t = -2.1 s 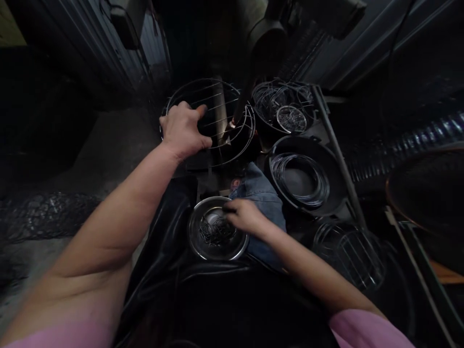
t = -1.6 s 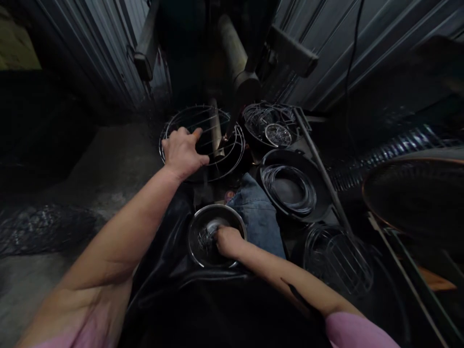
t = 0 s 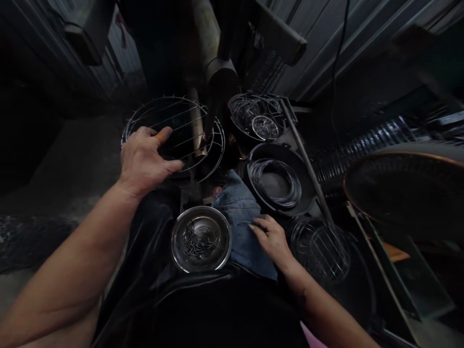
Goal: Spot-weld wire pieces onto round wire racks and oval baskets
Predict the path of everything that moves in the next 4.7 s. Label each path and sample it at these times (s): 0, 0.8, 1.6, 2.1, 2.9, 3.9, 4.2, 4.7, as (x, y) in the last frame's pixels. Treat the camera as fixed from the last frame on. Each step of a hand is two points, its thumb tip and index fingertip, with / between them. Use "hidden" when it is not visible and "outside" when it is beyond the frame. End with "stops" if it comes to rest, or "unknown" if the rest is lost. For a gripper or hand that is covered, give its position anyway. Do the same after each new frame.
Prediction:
round wire rack: (175, 139) (172, 135) (172, 131) (173, 131) (176, 128) (184, 130) (183, 133) (178, 132)
short wire piece: (246, 223) (209, 159) (197, 156) (201, 152) (201, 147) (205, 150) stops
left hand: (183, 160)/(170, 130) (179, 158)/(171, 130) (173, 152)/(171, 122) (171, 149)/(172, 120) (176, 144)/(177, 115) stops
right hand: (252, 225)/(248, 226) (215, 163)/(209, 161) (200, 161)/(197, 160) (204, 154)/(204, 154) (203, 147)/(204, 149) (207, 153)/(206, 154) stops

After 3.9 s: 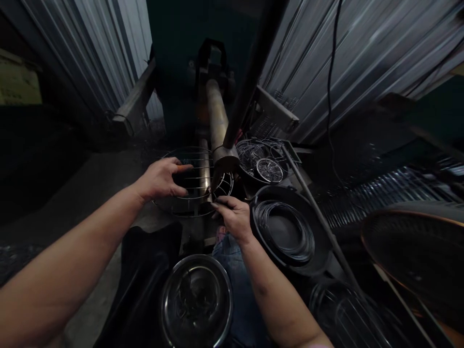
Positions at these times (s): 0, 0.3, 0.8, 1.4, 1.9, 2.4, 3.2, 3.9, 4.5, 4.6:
round wire rack: (194, 181) (193, 183) (189, 182) (192, 181) (192, 180) (181, 187) (182, 183) (186, 180) (189, 178) (189, 177)
left hand: (189, 190)/(192, 166) (188, 192)/(192, 167) (186, 190)/(193, 166) (188, 189)/(195, 167) (189, 193)/(188, 167) (188, 202)/(181, 177) (191, 198)/(186, 173) (190, 197)/(189, 171) (192, 192)/(193, 168) (192, 191)/(193, 167)
right hand: (213, 203)/(212, 204) (212, 204)/(213, 205) (212, 203)/(213, 204) (212, 203)/(212, 202) (213, 230)/(210, 224) (186, 304)/(185, 298) (213, 210)/(209, 208) (208, 212)/(207, 210) (209, 205)/(210, 204) (209, 204)/(210, 204)

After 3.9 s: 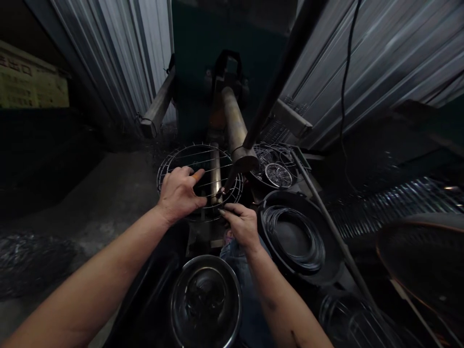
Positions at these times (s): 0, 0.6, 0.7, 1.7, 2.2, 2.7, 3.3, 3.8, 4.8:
round wire rack: (200, 180) (203, 178) (203, 178) (207, 182) (205, 181) (195, 189) (191, 194) (199, 186) (206, 179)
left hand: (204, 196)/(203, 172) (205, 192)/(206, 168) (206, 191)/(207, 168) (206, 189)/(205, 168) (206, 179)/(198, 158) (195, 195)/(183, 174) (195, 197)/(180, 177) (205, 195)/(192, 172) (207, 186)/(197, 165)
right hand: (220, 211)/(220, 210) (222, 205)/(222, 204) (222, 204)/(222, 203) (223, 206)/(221, 203) (225, 231)/(219, 224) (207, 326)/(201, 306) (217, 221)/(216, 218) (221, 216)/(219, 214) (224, 203)/(223, 202)

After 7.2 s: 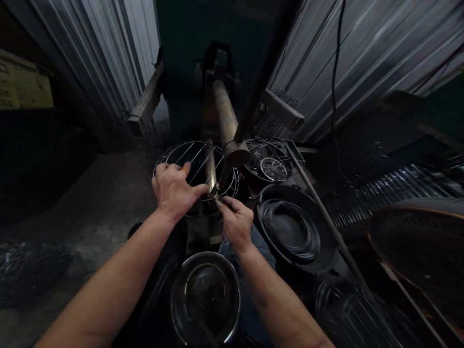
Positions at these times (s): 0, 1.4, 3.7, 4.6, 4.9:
round wire rack: (196, 177) (202, 176) (209, 190) (212, 198) (213, 206)
left hand: (206, 184)/(191, 168) (209, 179)/(196, 163) (204, 196)/(186, 172) (208, 213)/(194, 191) (212, 216)/(202, 198)
right hand: (219, 202)/(216, 199) (220, 193)/(218, 193) (237, 206)/(237, 199) (239, 209)/(236, 202) (239, 211)/(235, 204)

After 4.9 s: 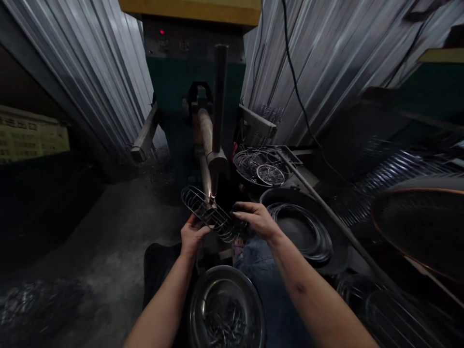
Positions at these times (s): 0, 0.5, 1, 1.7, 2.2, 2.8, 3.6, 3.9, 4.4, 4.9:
left hand: (213, 225)/(202, 210) (216, 221)/(205, 213) (222, 219)/(212, 215) (221, 218)/(212, 217) (221, 221)/(216, 222) (213, 216)/(212, 217) (215, 228)/(208, 222) (226, 230)/(216, 214) (218, 223)/(205, 209) (219, 225)/(204, 209)
right hand: (233, 214)/(231, 210) (229, 207)/(228, 203) (230, 201)/(229, 198) (234, 202)/(232, 199) (245, 208)/(242, 203) (228, 197)/(227, 195) (246, 206)/(241, 202) (251, 215)/(249, 213) (237, 208)/(237, 207) (234, 207)/(234, 206)

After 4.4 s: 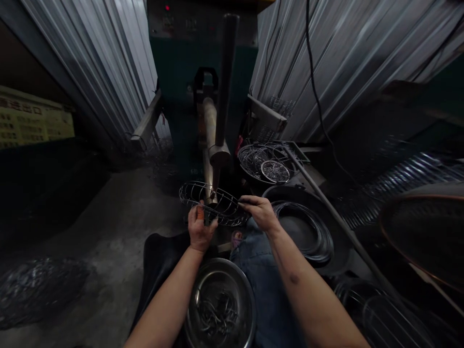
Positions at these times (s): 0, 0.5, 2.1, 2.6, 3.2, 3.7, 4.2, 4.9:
left hand: (217, 218)/(205, 203) (218, 219)/(204, 203) (217, 216)/(206, 207) (216, 215)/(209, 209) (214, 212)/(208, 209) (211, 212)/(207, 212) (208, 212)/(207, 216) (207, 210)/(208, 217)
right hand: (238, 204)/(238, 203) (235, 203)/(235, 202) (230, 199)/(231, 199) (238, 207)/(237, 204) (229, 195)/(228, 195) (228, 195)/(228, 196) (238, 207)/(239, 203) (229, 197)/(231, 197)

